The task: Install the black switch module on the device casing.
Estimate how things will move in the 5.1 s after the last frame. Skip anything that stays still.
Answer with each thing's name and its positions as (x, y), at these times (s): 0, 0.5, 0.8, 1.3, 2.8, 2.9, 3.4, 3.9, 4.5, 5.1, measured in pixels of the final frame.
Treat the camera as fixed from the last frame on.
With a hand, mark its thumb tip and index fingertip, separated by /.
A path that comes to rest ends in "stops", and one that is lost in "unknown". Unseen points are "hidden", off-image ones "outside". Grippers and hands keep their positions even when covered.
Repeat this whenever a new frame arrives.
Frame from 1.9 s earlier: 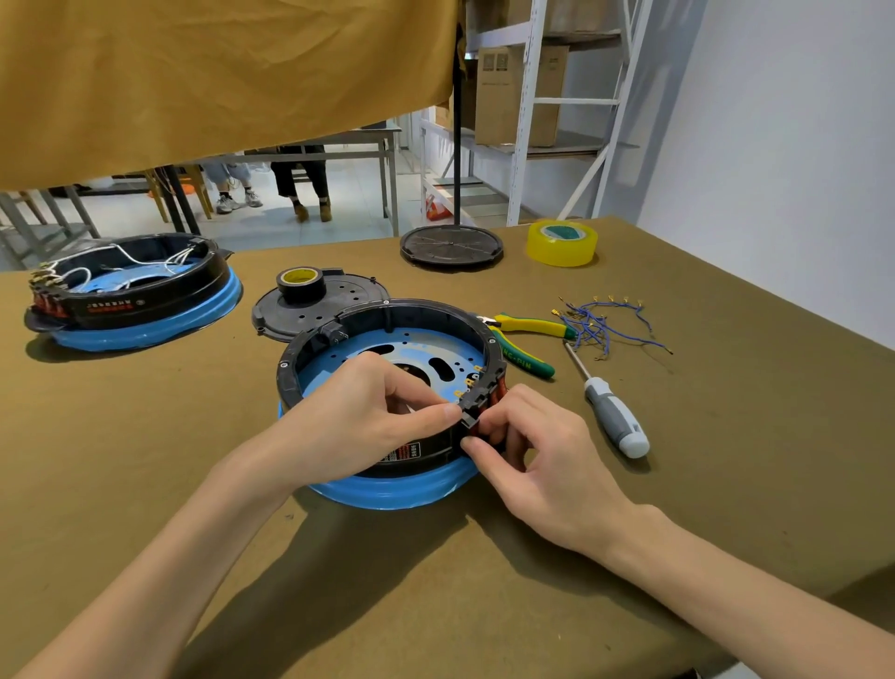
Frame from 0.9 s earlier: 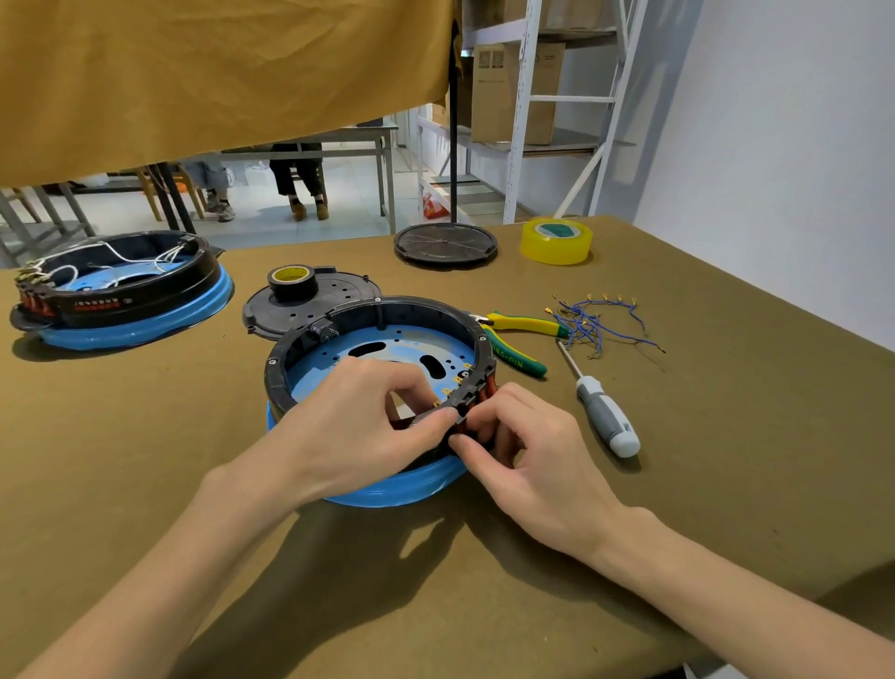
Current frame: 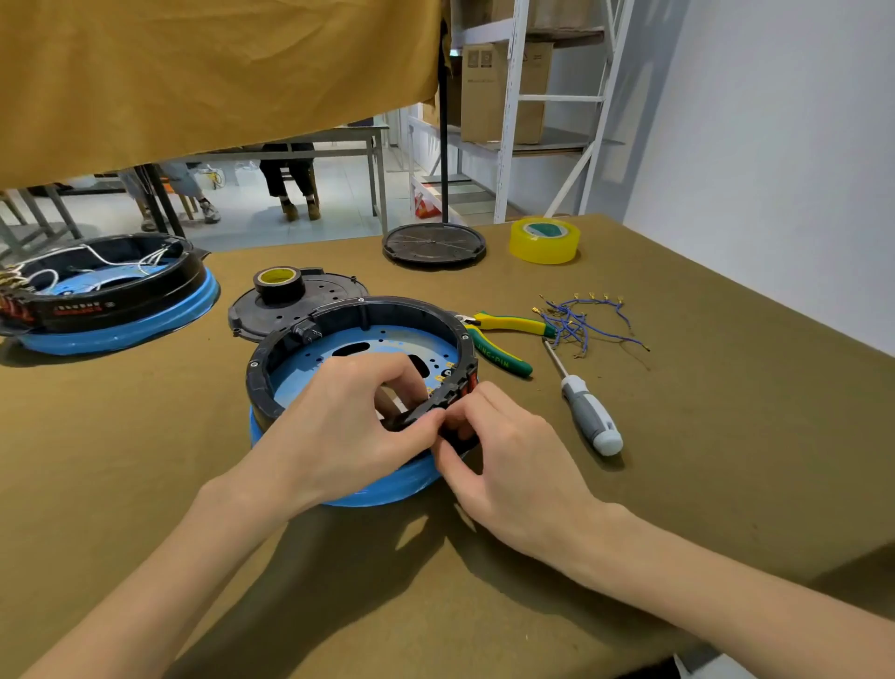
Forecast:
black and red rocker switch: (443, 424) (442, 424) (441, 424) (461, 414) (595, 354) stops
gray and white screwdriver: (585, 406) (585, 406) (585, 406) (585, 406) (593, 420) (602, 420) (610, 459) (605, 450) (599, 439) (599, 439)
left hand: (441, 410)/(430, 402) (432, 411)/(431, 413) (432, 409)/(432, 416) (432, 394)/(434, 412) (448, 405)/(451, 362) (450, 405)/(454, 360) (448, 406)/(454, 360) (447, 426)/(439, 382) (452, 435)/(453, 379) (451, 438)/(449, 388)
right hand: (433, 439)/(437, 427) (430, 436)/(439, 434) (436, 442)/(444, 441) (450, 422)/(457, 420) (567, 397)/(580, 392) (578, 391)/(590, 388) (537, 394)/(565, 377) (444, 393)/(430, 388) (442, 420)/(465, 410) (440, 417)/(460, 429)

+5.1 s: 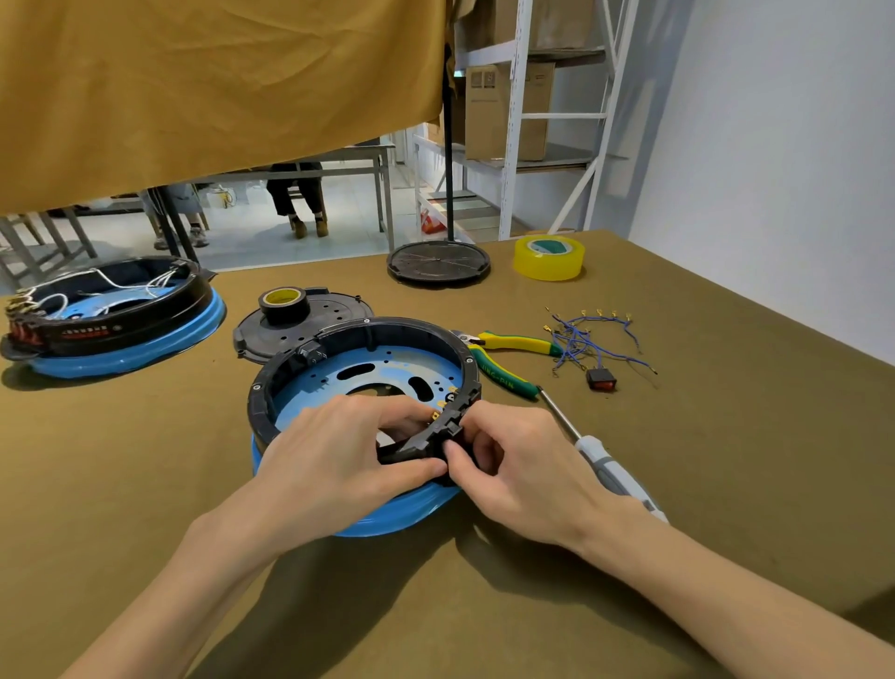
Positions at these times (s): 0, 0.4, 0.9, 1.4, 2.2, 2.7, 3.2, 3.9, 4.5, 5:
black and red rocker switch: (454, 440) (455, 441) (454, 441) (454, 440) (453, 436) (455, 443) (466, 440) (602, 403) stops
left hand: (453, 467)/(451, 413) (451, 466)/(453, 399) (449, 469)/(455, 399) (450, 469)/(461, 395) (441, 457)/(437, 401) (445, 460)/(446, 416) (444, 456)/(450, 415) (446, 455)/(455, 387) (449, 445)/(445, 392) (445, 446)/(454, 393)
right hand: (442, 444)/(462, 456) (441, 444)/(459, 456) (441, 445)/(455, 455) (441, 444)/(452, 452) (445, 446)/(456, 429) (446, 454)/(460, 454) (454, 453)/(463, 431) (597, 413)/(589, 375) (478, 408)/(478, 410) (458, 429)/(461, 417)

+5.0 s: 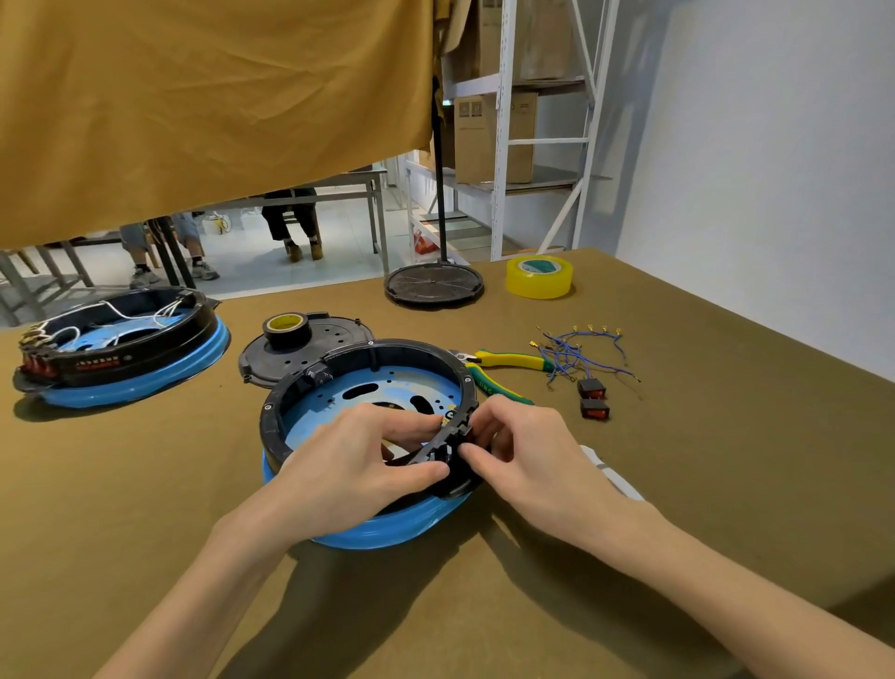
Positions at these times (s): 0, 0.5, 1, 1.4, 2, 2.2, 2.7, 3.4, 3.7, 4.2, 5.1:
left hand: (448, 460)/(454, 410) (444, 450)/(454, 404) (450, 452)/(466, 394) (447, 451)/(468, 403) (445, 448)/(462, 404) (445, 446)/(463, 406) (441, 448)/(458, 407) (446, 451)/(463, 390) (442, 454)/(454, 401) (441, 450)/(444, 403) (442, 453)/(445, 409)
right hand: (459, 444)/(461, 432) (458, 441)/(462, 434) (463, 449)/(460, 434) (459, 443)/(467, 440) (460, 443)/(467, 439) (461, 440)/(465, 436) (457, 445)/(461, 432) (481, 427)/(468, 422) (476, 433)/(474, 424) (455, 441)/(464, 440) (457, 445)/(476, 448)

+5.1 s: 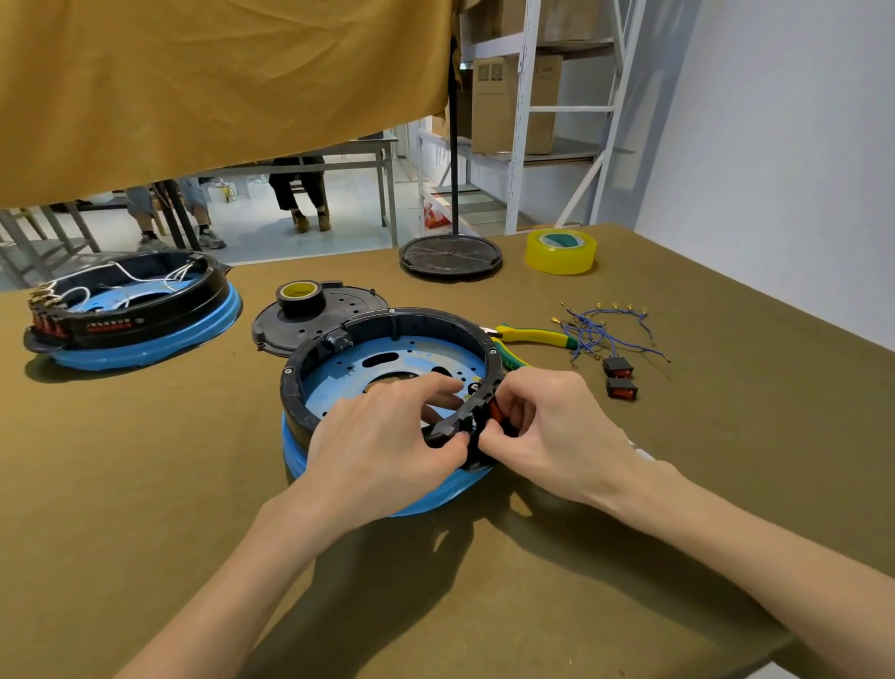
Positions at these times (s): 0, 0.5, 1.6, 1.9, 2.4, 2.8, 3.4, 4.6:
black and red rocker switch: (495, 410) (498, 407) (623, 350) (649, 366) (659, 361) (653, 373) stops
left hand: (471, 428)/(471, 383) (471, 425)/(479, 388) (459, 409)/(471, 357) (459, 409)/(471, 355) (461, 412)/(472, 356) (481, 385)/(471, 362) (477, 374)/(462, 354) (480, 377)/(472, 360)
right hand: (486, 420)/(505, 425) (482, 414)/(500, 414) (617, 352)/(618, 346) (641, 374)/(634, 372) (634, 356)/(656, 350) (516, 365)/(515, 364) (478, 386)/(481, 370) (484, 386)/(495, 390)

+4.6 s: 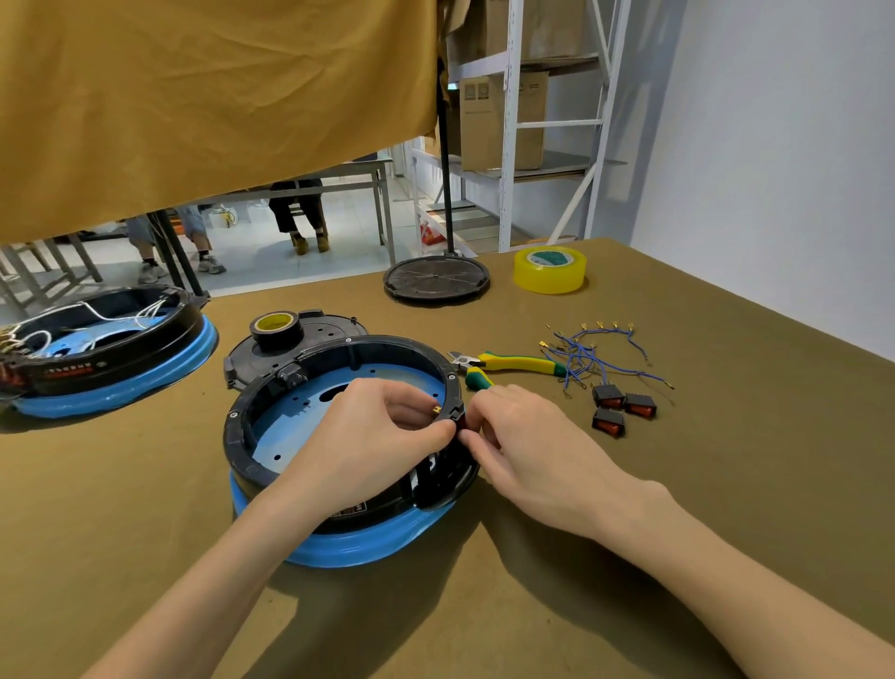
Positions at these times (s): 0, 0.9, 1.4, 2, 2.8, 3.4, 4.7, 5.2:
round black and blue device casing: (348, 447) (353, 446) (355, 446) (357, 443) (352, 444) (357, 445) (400, 492) (394, 487)
black and red rocker switch: (460, 421) (463, 423) (464, 427) (499, 399) (643, 427) hidden (644, 416) (644, 416)
black socket module: (292, 375) (292, 375) (292, 375) (292, 375) (292, 375) hidden (315, 530) (393, 524)
left hand: (451, 418)/(444, 398) (453, 422)/(461, 405) (452, 425)/(452, 392) (454, 423)/(463, 402) (462, 433)/(462, 392) (338, 380)/(326, 354) (304, 494)/(320, 508) (378, 551)/(374, 514)
right hand: (455, 429)/(467, 432) (450, 439)/(465, 432) (450, 438)/(470, 442) (495, 397)/(510, 408) (639, 428)/(643, 424) (533, 389)/(536, 383) (325, 570)/(339, 512) (388, 531)/(374, 512)

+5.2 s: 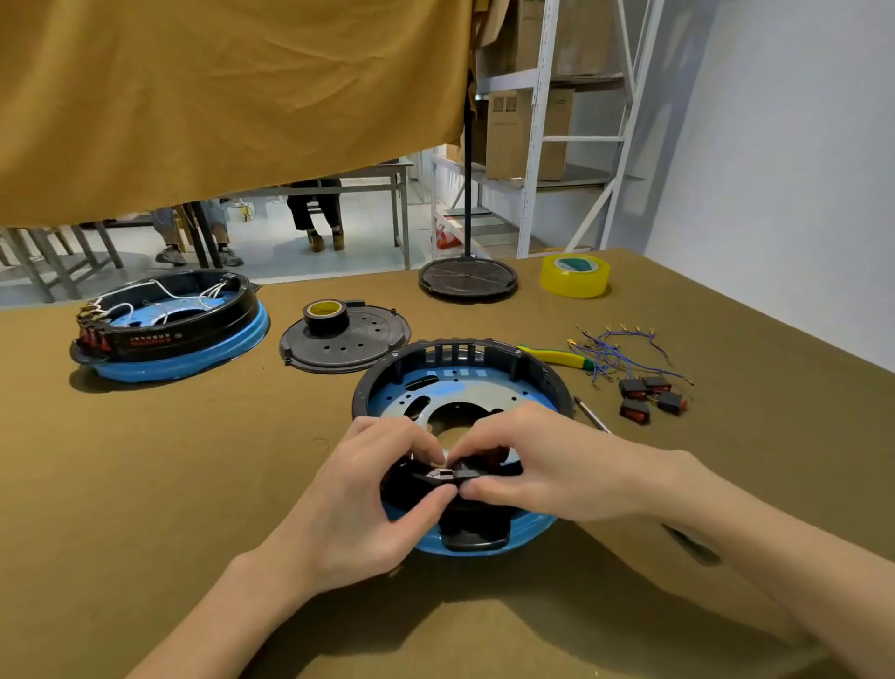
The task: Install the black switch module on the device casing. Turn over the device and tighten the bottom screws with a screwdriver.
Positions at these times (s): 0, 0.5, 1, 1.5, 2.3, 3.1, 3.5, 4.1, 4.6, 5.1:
round black and blue device casing: (463, 444) (467, 445) (466, 447) (468, 448) (470, 449) (473, 443) (477, 441) (475, 441) (469, 424) (465, 440)
black socket module: (473, 466) (478, 469) (480, 467) (485, 467) (485, 470) (621, 388) (666, 361) (708, 390) (748, 398) (748, 398)
left hand: (451, 493)/(447, 464) (454, 491)/(446, 456) (462, 492)/(450, 468) (465, 494)/(451, 474) (466, 493)/(453, 477) (463, 484)/(453, 478) (469, 481)/(459, 479) (468, 479)/(459, 478) (462, 442)/(449, 454) (488, 467)/(465, 461)
right hand: (459, 479)/(441, 466) (469, 478)/(449, 458) (477, 469)/(457, 456) (478, 472)/(461, 464) (473, 473)/(455, 464) (538, 366)/(536, 356) (653, 366)/(651, 351) (700, 389)/(694, 357) (540, 476)/(534, 365) (554, 439)/(537, 360)

